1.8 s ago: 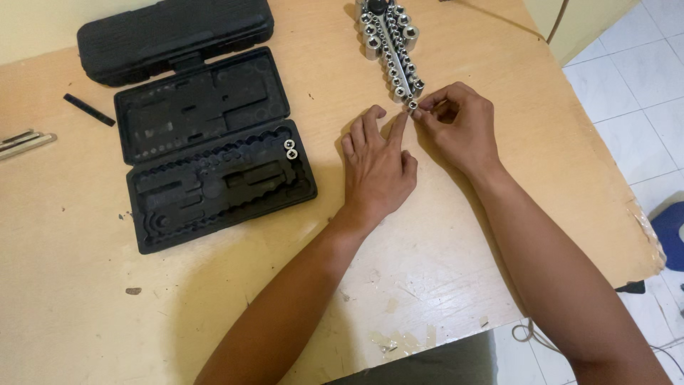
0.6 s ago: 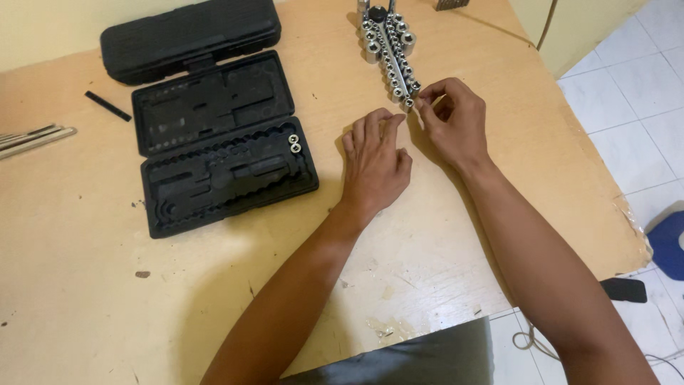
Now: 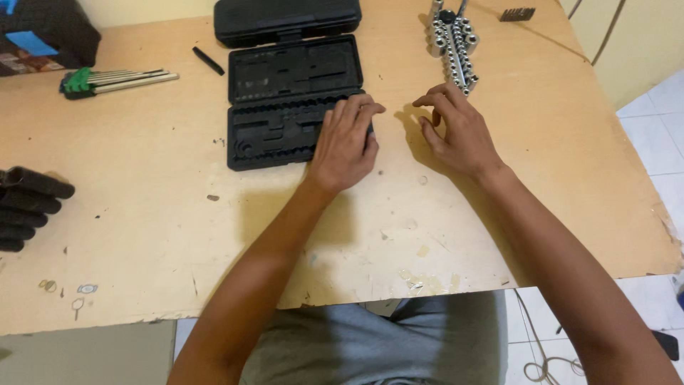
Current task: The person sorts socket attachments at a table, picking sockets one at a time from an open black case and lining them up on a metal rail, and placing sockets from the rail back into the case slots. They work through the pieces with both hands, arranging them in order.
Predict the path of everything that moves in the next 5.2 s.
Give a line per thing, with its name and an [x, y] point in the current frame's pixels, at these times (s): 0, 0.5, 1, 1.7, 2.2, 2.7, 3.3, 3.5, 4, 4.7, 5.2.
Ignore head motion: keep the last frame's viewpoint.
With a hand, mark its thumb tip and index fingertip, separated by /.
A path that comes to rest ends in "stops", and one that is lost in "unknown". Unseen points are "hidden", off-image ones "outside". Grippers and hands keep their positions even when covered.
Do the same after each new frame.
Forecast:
small chrome socket: [362, 114] [362, 114] [359, 113] [395, 102] [482, 88] [473, 97] [467, 98] stops
left hand: [368, 139]/[378, 110] [333, 143]/[329, 115] [331, 142]/[326, 115] [332, 141]/[335, 116] [411, 150]/[429, 121] [444, 118]/[451, 94] [451, 128]/[453, 96] [450, 127]/[455, 92] stops
right hand: [421, 122]/[417, 105] [361, 121]/[370, 110] [360, 118]/[363, 112] [396, 106]/[400, 99] [481, 91]/[486, 85] [469, 101]/[475, 91] stops

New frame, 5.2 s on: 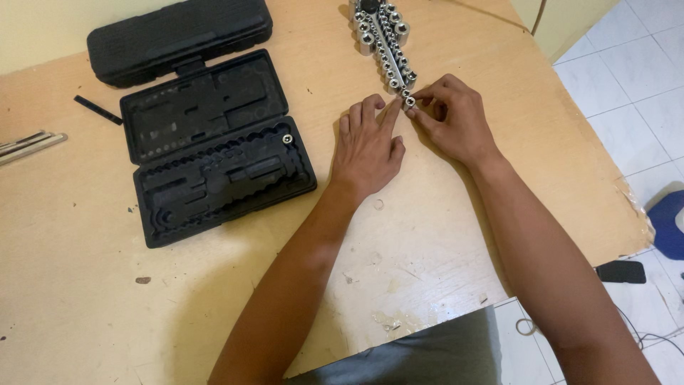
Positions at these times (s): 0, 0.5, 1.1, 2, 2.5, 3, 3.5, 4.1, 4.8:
small chrome socket: [287, 139] [287, 139] [287, 139] [287, 139] [287, 139] [280, 142] [292, 137] [433, 92] [418, 104]
left hand: [398, 141]/[396, 99] [398, 142]/[396, 99] [398, 142]/[396, 100] [342, 160]/[353, 123] [266, 177]/[253, 141] [262, 178]/[249, 144] [256, 178]/[250, 153] [348, 171]/[358, 163] [388, 126]/[396, 116]
right hand: [409, 113]/[416, 98] [409, 113]/[415, 99] [409, 112]/[414, 100] [394, 133]/[389, 114] [285, 155]/[283, 135] [277, 151]/[275, 140] [287, 146]/[289, 133] [431, 98]/[430, 91] [415, 110]/[414, 95]

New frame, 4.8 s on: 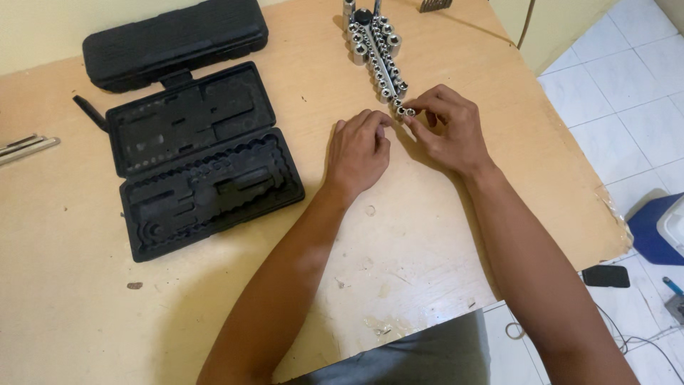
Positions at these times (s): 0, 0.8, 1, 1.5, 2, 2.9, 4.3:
left hand: [380, 135]/[388, 125] [381, 141]/[389, 121] [381, 141]/[389, 120] [381, 142]/[390, 118] [382, 143]/[392, 116] [382, 142]/[391, 117] [380, 142]/[387, 103]
right hand: [407, 119]/[406, 105] [409, 127]/[411, 99] [408, 126]/[409, 97] [408, 126]/[410, 112] [403, 129]/[410, 114] [398, 131]/[411, 117] [395, 133]/[402, 103]

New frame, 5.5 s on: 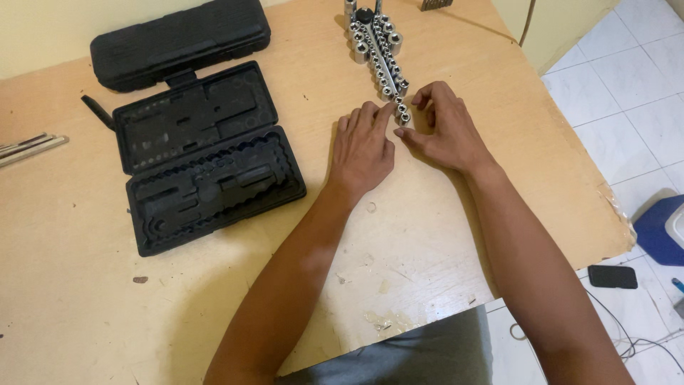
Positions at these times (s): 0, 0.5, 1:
left hand: [386, 142]/[393, 103] [357, 146]/[371, 108] [115, 179]/[105, 158]
right hand: [397, 135]/[421, 104] [411, 120]/[432, 98] [304, 141]/[306, 123]

